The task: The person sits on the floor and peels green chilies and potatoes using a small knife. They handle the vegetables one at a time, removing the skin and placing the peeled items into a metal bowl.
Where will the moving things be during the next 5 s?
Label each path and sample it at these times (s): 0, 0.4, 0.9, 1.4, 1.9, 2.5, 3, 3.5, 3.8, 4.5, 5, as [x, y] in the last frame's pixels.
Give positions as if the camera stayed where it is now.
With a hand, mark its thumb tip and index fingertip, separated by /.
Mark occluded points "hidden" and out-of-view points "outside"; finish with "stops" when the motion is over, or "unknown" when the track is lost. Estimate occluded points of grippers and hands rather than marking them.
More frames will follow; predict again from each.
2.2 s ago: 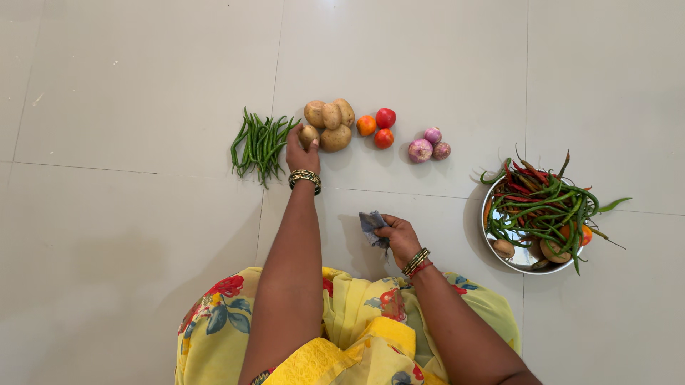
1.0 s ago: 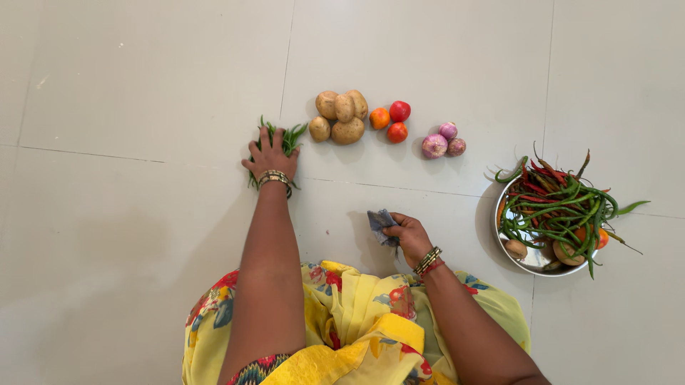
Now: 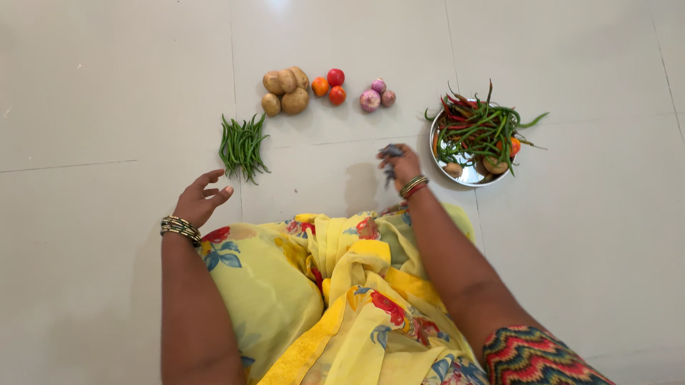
small blue-grey cloth: [390, 158] [472, 156] [447, 158] [446, 147] [440, 142] [455, 149] [470, 155] [442, 158] [361, 177] [348, 182] [363, 166]
few curved green chilies: hidden hidden hidden hidden hidden [487, 134] [479, 143] [449, 142] [349, 169] [334, 182] [313, 162]
left hand: [231, 189]/[221, 172] [233, 194]/[225, 178] [243, 196]/[236, 181] [242, 199]/[237, 186] [242, 201]/[238, 189] [244, 199]/[239, 187] [255, 191]/[249, 176] [267, 191]/[261, 176] [303, 178]/[293, 155] [319, 179]/[315, 180] [312, 173]/[308, 172]
right hand: [386, 156]/[386, 147] [465, 155]/[471, 154] [436, 162]/[451, 159] [440, 159]/[449, 141] [437, 155]/[448, 144] [479, 126]/[486, 128] [496, 145]/[487, 139] [462, 141]/[453, 137] [361, 160]/[351, 164] [335, 184]/[333, 179] [352, 163]/[350, 160]

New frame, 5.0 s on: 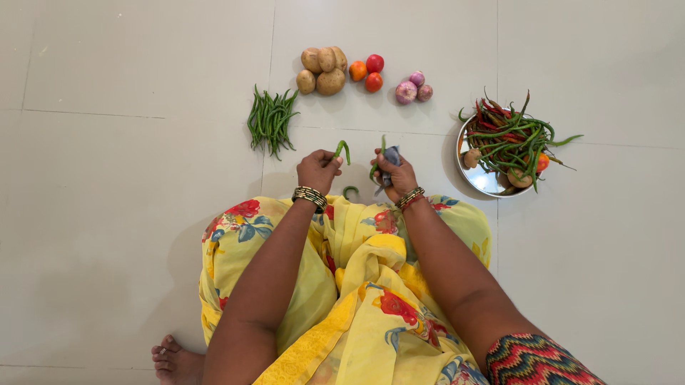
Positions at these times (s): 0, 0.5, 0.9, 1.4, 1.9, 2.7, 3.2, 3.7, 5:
small blue-grey cloth: [391, 161] [381, 162] [358, 189] [391, 160] [398, 160] [363, 137] stops
few curved green chilies: [342, 149] [362, 161] [330, 144] [328, 140] [342, 141] [355, 144] [353, 142] [353, 141] [359, 142]
left hand: [339, 159]/[335, 158] [362, 176]/[353, 171] [324, 152]/[323, 155] [319, 149]/[321, 153] [330, 150]/[331, 152] [343, 152]/[337, 154] [341, 150]/[336, 153] [340, 151]/[336, 153] [349, 155]/[345, 159]
right hand: [381, 156]/[378, 153] [373, 160]/[369, 158] [353, 201]/[354, 186] [384, 168]/[389, 160] [394, 157]/[396, 151] [369, 147]/[360, 135] [369, 144]/[362, 128] [368, 144]/[358, 124] [356, 150]/[353, 139]

